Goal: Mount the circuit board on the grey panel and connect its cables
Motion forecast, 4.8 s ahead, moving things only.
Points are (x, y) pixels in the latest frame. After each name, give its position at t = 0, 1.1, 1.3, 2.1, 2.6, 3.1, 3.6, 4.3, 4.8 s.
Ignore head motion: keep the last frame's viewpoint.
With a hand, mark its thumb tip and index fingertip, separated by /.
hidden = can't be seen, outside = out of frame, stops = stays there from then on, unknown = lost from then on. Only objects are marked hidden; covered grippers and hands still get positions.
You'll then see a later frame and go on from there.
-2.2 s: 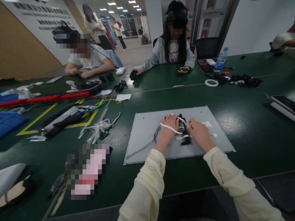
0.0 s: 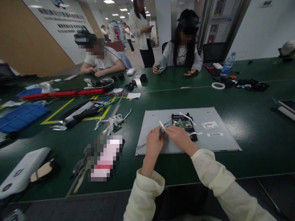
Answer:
grey metal panel: (185, 130) (185, 130) (185, 130) (185, 130) (185, 130) (185, 130) (185, 130) (189, 128) (219, 125)
circuit board in black bracket with cables: (183, 124) (183, 124) (183, 124) (183, 124) (183, 124) (183, 124) (183, 124) (185, 121) (208, 115)
white tape strip: (163, 126) (161, 127) (163, 130) (163, 131) (163, 131) (163, 131) (163, 131) (165, 126) (188, 111)
white tape strip: (188, 118) (188, 118) (188, 118) (188, 118) (188, 118) (188, 118) (188, 118) (190, 116) (215, 112)
left hand: (160, 136)/(163, 128) (162, 136)/(165, 129) (162, 135)/(164, 126) (162, 132)/(158, 123) (161, 134)/(160, 124) (160, 138)/(159, 125) (159, 137)/(156, 125) stops
right hand: (168, 135)/(165, 132) (166, 146)/(163, 137) (167, 155)/(164, 140) (180, 157)/(172, 150) (179, 156)/(171, 150) (177, 157)/(169, 150) (177, 157)/(170, 144) (191, 148)/(187, 132) (202, 133)/(205, 124)

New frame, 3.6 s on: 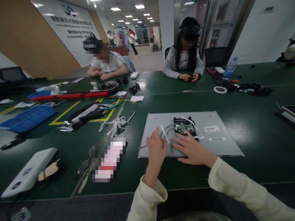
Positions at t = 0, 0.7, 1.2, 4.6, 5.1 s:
grey metal panel: (188, 134) (192, 132) (222, 129) (243, 115) (243, 115)
circuit board in black bracket with cables: (184, 128) (187, 124) (211, 119) hidden hidden
white tape strip: (165, 134) (168, 129) (191, 114) hidden hidden
white tape strip: (190, 121) (193, 120) (218, 116) hidden hidden
right hand: (179, 160)/(173, 147) (194, 151)/(190, 135) (205, 137)/(208, 128) unknown

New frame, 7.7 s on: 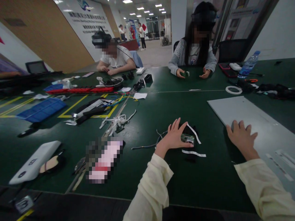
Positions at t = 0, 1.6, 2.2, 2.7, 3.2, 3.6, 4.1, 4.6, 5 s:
grey metal panel: (258, 132) (248, 136) (248, 136) (246, 134) (236, 137) (213, 138) (203, 141) (198, 140) (193, 141)
circuit board in black bracket with cables: (186, 138) (187, 139) (187, 138) (187, 137) (195, 135) (197, 134) (202, 136) (197, 135) (192, 137)
white tape strip: (159, 133) (159, 133) (159, 133) (159, 133) (164, 134) (163, 133) (169, 133) (166, 133) (169, 144)
white tape strip: (194, 133) (194, 133) (194, 133) (194, 133) (205, 128) (206, 127) (212, 132) (202, 131) (202, 131)
white tape strip: (194, 153) (194, 153) (194, 153) (194, 153) (205, 152) (206, 151) (213, 154) (204, 150) (204, 150)
left hand: (192, 147)/(188, 123) (189, 148)/(187, 124) (189, 149)/(187, 123) (189, 147)/(187, 123) (196, 145)/(193, 119) (198, 145)/(195, 117) (203, 146)/(201, 120) (194, 142)/(190, 121) (166, 148)/(164, 141)

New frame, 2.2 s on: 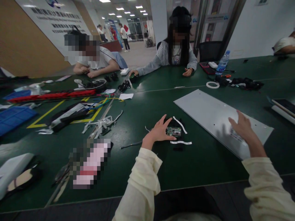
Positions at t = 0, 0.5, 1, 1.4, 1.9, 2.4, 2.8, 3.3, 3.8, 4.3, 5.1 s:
grey metal panel: (221, 122) (220, 120) (213, 123) (195, 127) (187, 132) (183, 131) (177, 133) (173, 132) stops
circuit board in black bracket with cables: (173, 131) (173, 130) (179, 126) (180, 125) (186, 127) (181, 127) (177, 129) stops
white tape strip: (147, 129) (147, 129) (150, 129) (149, 128) (156, 128) (152, 129) (156, 139) (154, 137) (153, 136) stops
white tape strip: (181, 125) (181, 125) (186, 119) (187, 117) (192, 121) (183, 121) stops
white tape strip: (181, 142) (181, 142) (188, 140) (188, 138) (195, 140) (187, 138) stops
left hand: (176, 140)/(172, 118) (176, 138)/(172, 117) (181, 136)/(177, 112) (182, 135)/(178, 110) (187, 136)/(184, 113) (179, 133)/(174, 115) (153, 143)/(151, 136) (148, 142)/(149, 138) (158, 135)/(159, 129) (181, 123)/(180, 116) (178, 123)/(178, 117)

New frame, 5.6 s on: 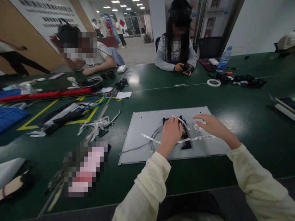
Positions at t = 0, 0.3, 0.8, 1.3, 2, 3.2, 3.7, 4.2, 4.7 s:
white tape strip: (183, 122) (181, 121) (180, 120) (181, 115) (183, 118) stops
left hand: (181, 124)/(179, 119) (180, 124)/(178, 118) (180, 124)/(176, 117) (180, 124)/(175, 115) (179, 125)/(179, 115) (180, 124)/(180, 116) (180, 123)/(180, 116) (179, 124)/(177, 112) (180, 124)/(177, 112)
right hand: (196, 122)/(192, 118) (185, 122)/(183, 121) (184, 122)/(185, 122) (188, 117)/(186, 116) (187, 121)/(184, 120) (190, 124)/(187, 120) (191, 124)/(187, 121) (188, 118)/(188, 116) (186, 119)/(186, 117)

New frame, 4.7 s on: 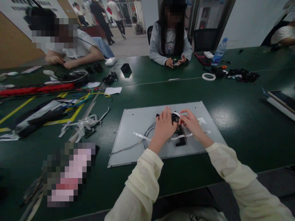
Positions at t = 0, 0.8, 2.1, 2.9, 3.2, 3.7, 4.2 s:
left hand: (174, 122)/(171, 109) (175, 122)/(174, 114) (180, 120)/(175, 115) (175, 126)/(176, 120) (176, 126)/(177, 117) (183, 133)/(181, 137) (178, 136)/(176, 138)
right hand: (180, 116)/(180, 114) (183, 122)/(181, 118) (193, 131)/(187, 126) (186, 136)/(186, 136) (188, 135)/(188, 136) (190, 133)/(189, 134) (188, 134)/(187, 130)

